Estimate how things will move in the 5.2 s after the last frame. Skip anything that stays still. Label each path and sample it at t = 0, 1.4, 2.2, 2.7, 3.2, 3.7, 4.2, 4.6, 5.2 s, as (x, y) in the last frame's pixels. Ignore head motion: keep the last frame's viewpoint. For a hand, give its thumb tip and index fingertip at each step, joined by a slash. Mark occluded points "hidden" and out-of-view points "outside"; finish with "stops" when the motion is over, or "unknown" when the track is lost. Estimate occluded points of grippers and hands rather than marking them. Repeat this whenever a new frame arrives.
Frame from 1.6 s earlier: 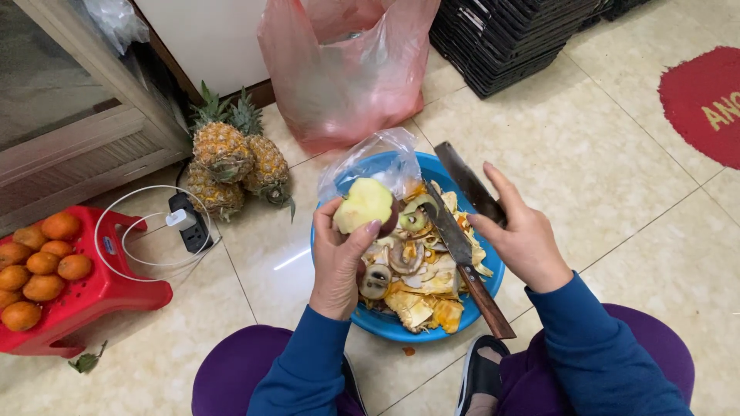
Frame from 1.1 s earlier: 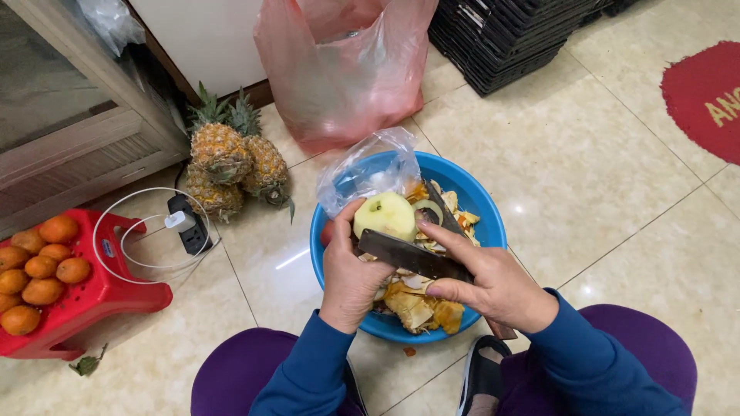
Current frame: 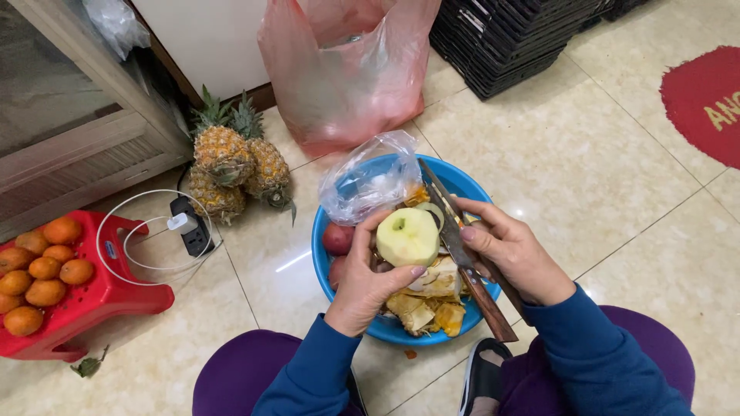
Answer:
peeled apple: (407, 237) (409, 252) (412, 234) (400, 235) (401, 237) (397, 241) (395, 236) (398, 246) (394, 241)
dark square-tipped knife: (468, 237) (455, 250) (449, 243) (441, 254) (445, 252) (440, 252) (438, 258) (444, 259) (436, 262)
left hand: (430, 271)/(391, 208) (414, 298)/(395, 216) (414, 272)/(396, 207) (411, 266)/(383, 211) (410, 273)/(383, 212) (402, 276)/(385, 208) (406, 261)/(386, 212) (400, 274)/(387, 215) (399, 267)/(396, 221)
right hand: (466, 231)/(453, 202) (454, 270)/(439, 224) (436, 269)/(435, 219) (438, 279)/(425, 224) (441, 272)/(432, 215) (431, 281)/(425, 231) (418, 284)/(420, 218) (430, 277)/(428, 212) (423, 286)/(419, 236)

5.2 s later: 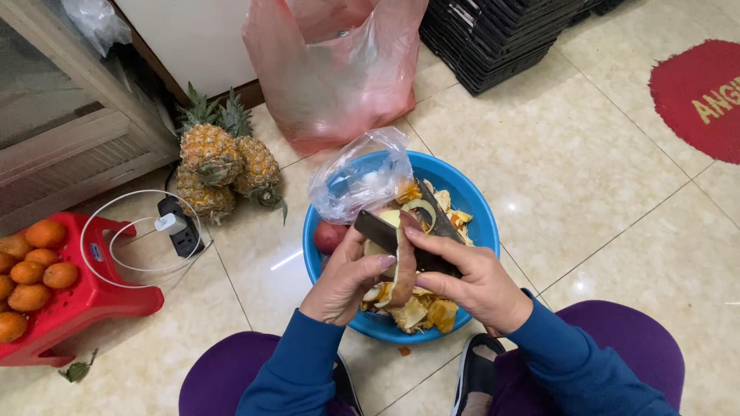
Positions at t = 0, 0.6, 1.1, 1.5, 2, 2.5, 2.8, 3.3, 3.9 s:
peeled apple: (386, 238) (387, 250) (388, 253) (389, 239) (388, 243) (389, 239) (387, 236) (385, 225) (385, 234)
dark square-tipped knife: (429, 259) (430, 252) (432, 253) (430, 257) (432, 246) (434, 245) (433, 243) (428, 259) (431, 249)
left hand: (392, 265)/(389, 218) (394, 271)/(386, 217) (389, 281)/(386, 219) (391, 259)/(386, 211) (398, 265)/(379, 210) (399, 275)/(378, 204) (392, 269)/(376, 197) (391, 259)/(372, 203) (394, 265)/(373, 206)
right hand: (416, 283)/(411, 233) (424, 273)/(413, 226) (429, 271)/(418, 226) (412, 284)/(411, 231) (413, 266)/(413, 215) (428, 264)/(423, 218) (431, 267)/(428, 221) (409, 286)/(411, 215) (425, 275)/(413, 230)

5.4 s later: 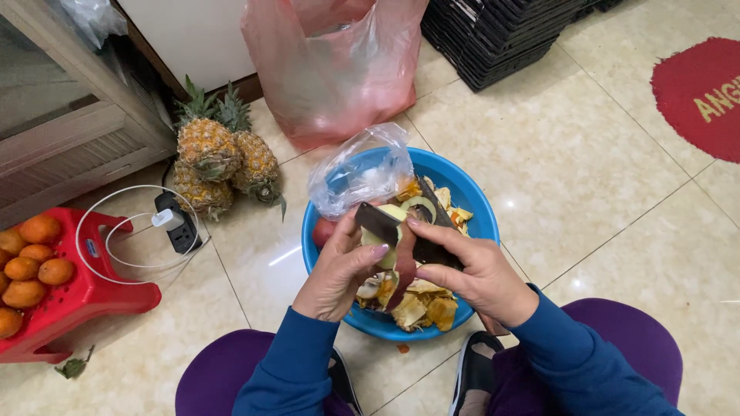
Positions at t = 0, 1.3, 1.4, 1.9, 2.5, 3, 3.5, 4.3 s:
left hand: (383, 251)/(375, 207) (394, 258)/(373, 202) (391, 255)/(377, 208) (393, 261)/(369, 204) (396, 262)/(367, 205) (395, 262)/(366, 206) (404, 267)/(368, 208) (396, 276)/(365, 201)
right hand: (414, 276)/(410, 224) (414, 270)/(408, 225) (414, 275)/(405, 231) (418, 277)/(406, 223) (410, 267)/(405, 216) (412, 267)/(402, 216) (413, 251)/(405, 218) (424, 263)/(414, 221)

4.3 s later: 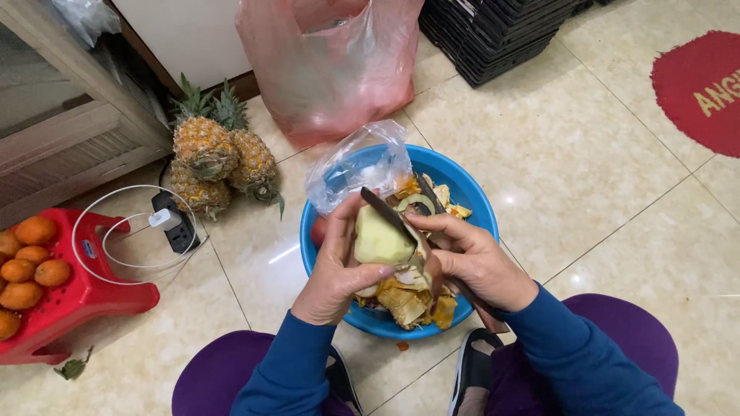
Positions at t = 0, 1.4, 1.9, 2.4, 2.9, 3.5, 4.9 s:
peeled apple: (383, 236) (378, 235) (379, 233) (379, 233) (378, 230) (366, 218) (370, 226)
dark square-tipped knife: (424, 246) (423, 251) (423, 249) (424, 245) (425, 244) (439, 212) (420, 252)
left hand: (395, 274)/(362, 199) (391, 271)/(359, 203) (376, 254)/(361, 196) (388, 257)/(358, 196) (389, 263)/(351, 192) (361, 237)/(342, 187) (354, 224)/(354, 203)
right hand: (423, 262)/(413, 219) (414, 276)/(403, 219) (412, 277)/(407, 228) (413, 269)/(407, 217) (417, 251)/(407, 205) (428, 231)/(424, 190) (399, 271)/(399, 200)

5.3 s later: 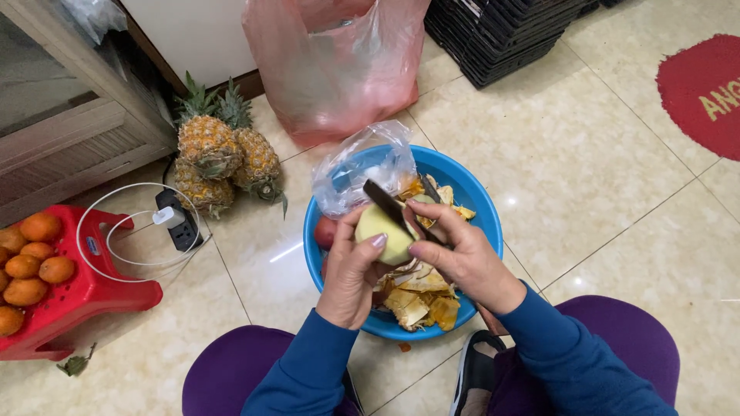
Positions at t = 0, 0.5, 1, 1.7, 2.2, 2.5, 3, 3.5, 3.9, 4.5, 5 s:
peeled apple: (384, 233) (384, 228) (382, 226) (374, 225) (374, 227) (372, 226) (379, 227) (386, 227) (372, 221) (372, 217) (361, 206)
dark square-tipped knife: (424, 236) (428, 240) (433, 234) (420, 257) (418, 251) (418, 252) (420, 242) (440, 246) (440, 231) (431, 232) (445, 234)
left hand: (379, 236)/(369, 206) (381, 240)/(360, 200) (366, 228)/(364, 199) (341, 214)/(371, 208) (349, 218)/(364, 207) (348, 221)/(359, 205) (360, 228)/(360, 202) (367, 229)/(366, 203) (337, 217)/(369, 211) (338, 211)/(368, 211) (327, 199)/(358, 201)
right hand: (417, 252)/(410, 208) (422, 239)/(411, 206) (433, 226)/(418, 203) (401, 272)/(398, 197) (418, 269)/(402, 221) (419, 270)/(406, 204) (415, 252)/(408, 207) (431, 226)/(422, 203) (431, 220)/(430, 186) (422, 252)/(430, 188) (437, 233)/(443, 208)

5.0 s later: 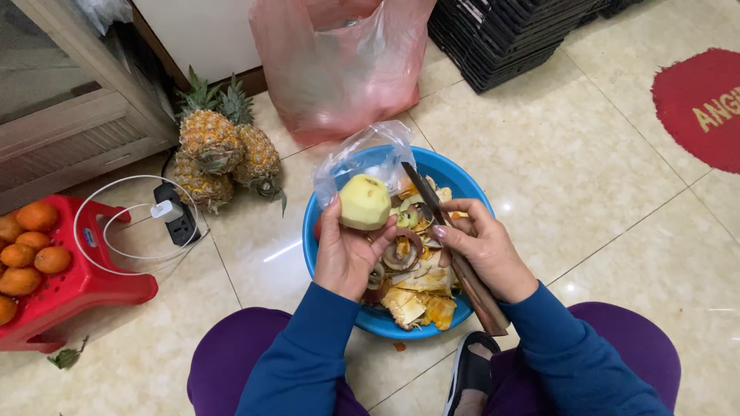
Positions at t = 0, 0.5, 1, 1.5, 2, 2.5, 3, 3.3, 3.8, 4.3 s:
peeled apple: (364, 202) (341, 198) (342, 214) (388, 236) (397, 239) (410, 239) (427, 242) (428, 241) (437, 242) (428, 243)
dark square-tipped knife: (445, 231) (450, 241) (444, 242) (451, 283) (452, 294) (465, 286) (468, 281) (464, 279) (464, 283) (454, 285)
left hand: (331, 195)/(361, 198) (307, 196)/(333, 190) (313, 224)/(315, 190) (341, 211)/(395, 222) (355, 213)/(407, 228) (373, 210)/(423, 230) (394, 214)/(427, 215) (392, 208)/(426, 215) (409, 221)/(430, 215) (437, 254)/(423, 217)
right hand: (438, 230)/(443, 206) (446, 218)/(446, 196) (442, 226)/(437, 185) (457, 289)/(433, 219) (455, 295)/(434, 229) (465, 285)/(445, 223) (472, 275)/(451, 223) (465, 275)/(451, 223) (464, 277)/(455, 225) (452, 280)/(451, 228)

